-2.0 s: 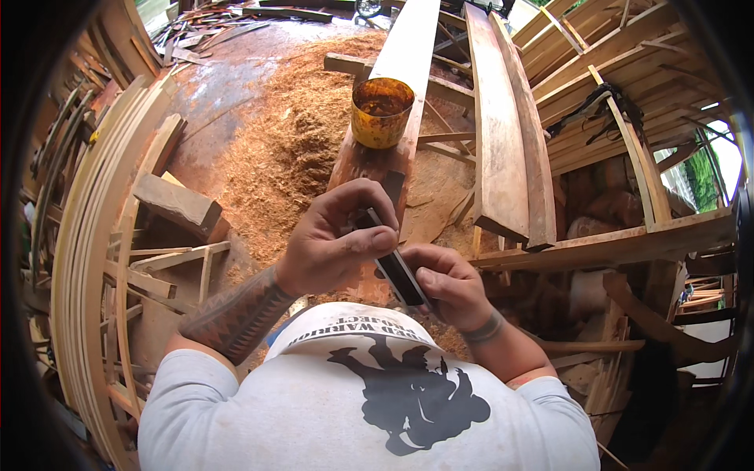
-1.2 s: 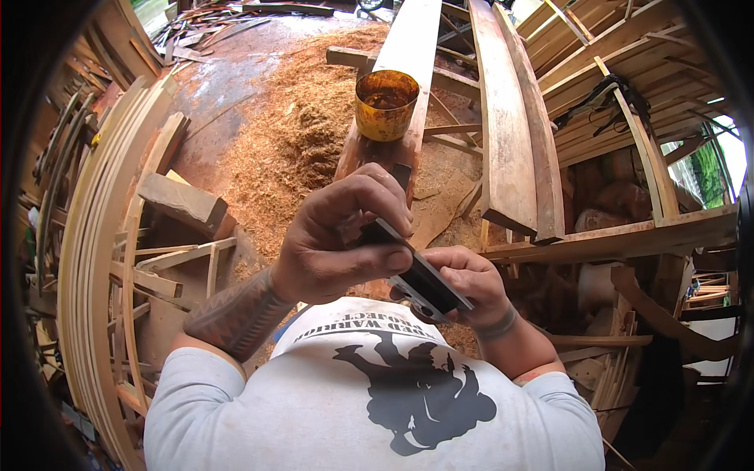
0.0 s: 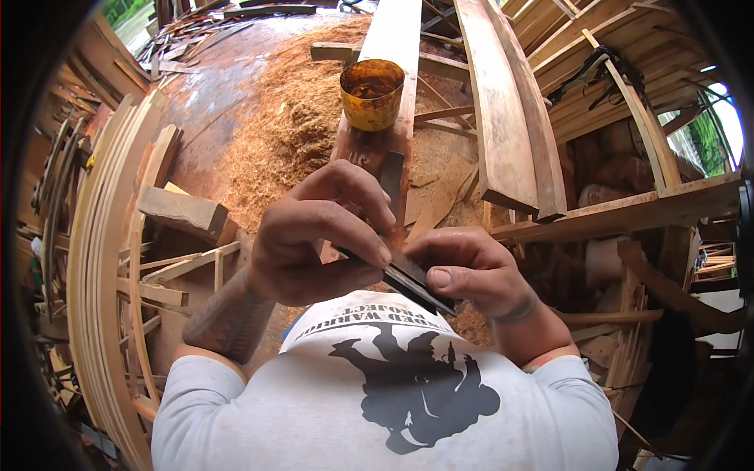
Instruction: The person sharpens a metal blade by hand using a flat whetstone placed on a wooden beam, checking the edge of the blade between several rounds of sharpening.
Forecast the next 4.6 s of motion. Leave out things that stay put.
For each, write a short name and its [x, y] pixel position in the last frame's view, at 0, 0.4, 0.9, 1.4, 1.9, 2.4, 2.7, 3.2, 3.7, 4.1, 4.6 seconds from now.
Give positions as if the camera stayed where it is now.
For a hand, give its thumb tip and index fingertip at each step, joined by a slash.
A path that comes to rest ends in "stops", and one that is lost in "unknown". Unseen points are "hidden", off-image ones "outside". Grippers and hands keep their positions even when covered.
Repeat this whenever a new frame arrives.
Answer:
flat steel planer blade: [398, 266] [393, 262] [399, 263] [399, 258] [383, 295] [373, 286] [368, 263] [349, 219] [353, 215] [347, 199] [358, 212]
black metal blade with holder: [395, 280] [383, 286] [384, 294] [387, 289] [390, 282] [379, 269] [369, 256] [339, 222] [345, 218] [339, 203] [349, 220]
left hand: [374, 285]/[373, 264] [377, 323]/[390, 247] [375, 326]/[382, 273] [373, 320]/[380, 269] [319, 310]/[398, 262] [310, 256]/[371, 241] [286, 244]/[371, 196] [353, 212]/[364, 182] [369, 232]/[362, 201] [354, 211]/[354, 193] [358, 210]/[368, 195]
right hand: [428, 275]/[395, 266] [419, 294]/[411, 254] [420, 303]/[412, 255] [423, 292]/[406, 262] [418, 275]/[371, 275] [404, 264]/[369, 260] [400, 266]/[362, 255] [363, 237]/[374, 226] [362, 235]/[358, 244] [359, 241]/[359, 237] [360, 199]/[367, 211]

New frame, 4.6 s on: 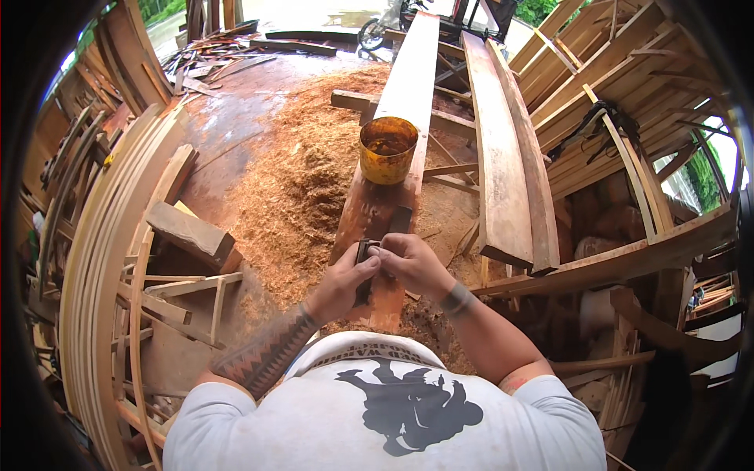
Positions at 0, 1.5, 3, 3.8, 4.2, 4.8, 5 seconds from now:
flat steel planer blade: [371, 259] [370, 277] [390, 271] [392, 259] [398, 268] stops
left hand: [373, 258]/[381, 245] [359, 247]/[377, 263] [370, 289]/[366, 266] [396, 271]/[393, 271] [382, 279]/[388, 255] [389, 296]/[392, 260] [390, 298]/[391, 260]
right hand: [374, 248]/[379, 259] [359, 314]/[372, 248] [398, 281]/[395, 265] [402, 277]/[402, 266] [407, 279]/[406, 272] stops

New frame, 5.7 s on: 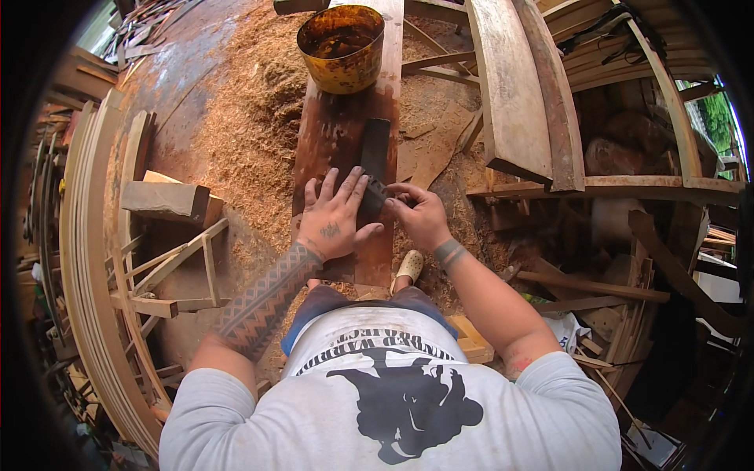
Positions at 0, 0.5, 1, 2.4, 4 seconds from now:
flat steel planer blade: [376, 188] [367, 173] [362, 161] [393, 195] [366, 168]
left hand: [377, 227]/[363, 177] [371, 214]/[353, 159] [365, 191]/[349, 145] [361, 189]/[364, 183] [371, 203]/[354, 152]
right hand: [389, 203]/[387, 191] [378, 186]/[381, 172] [375, 174]/[376, 164] [417, 194]/[406, 185] [372, 184]/[371, 164]

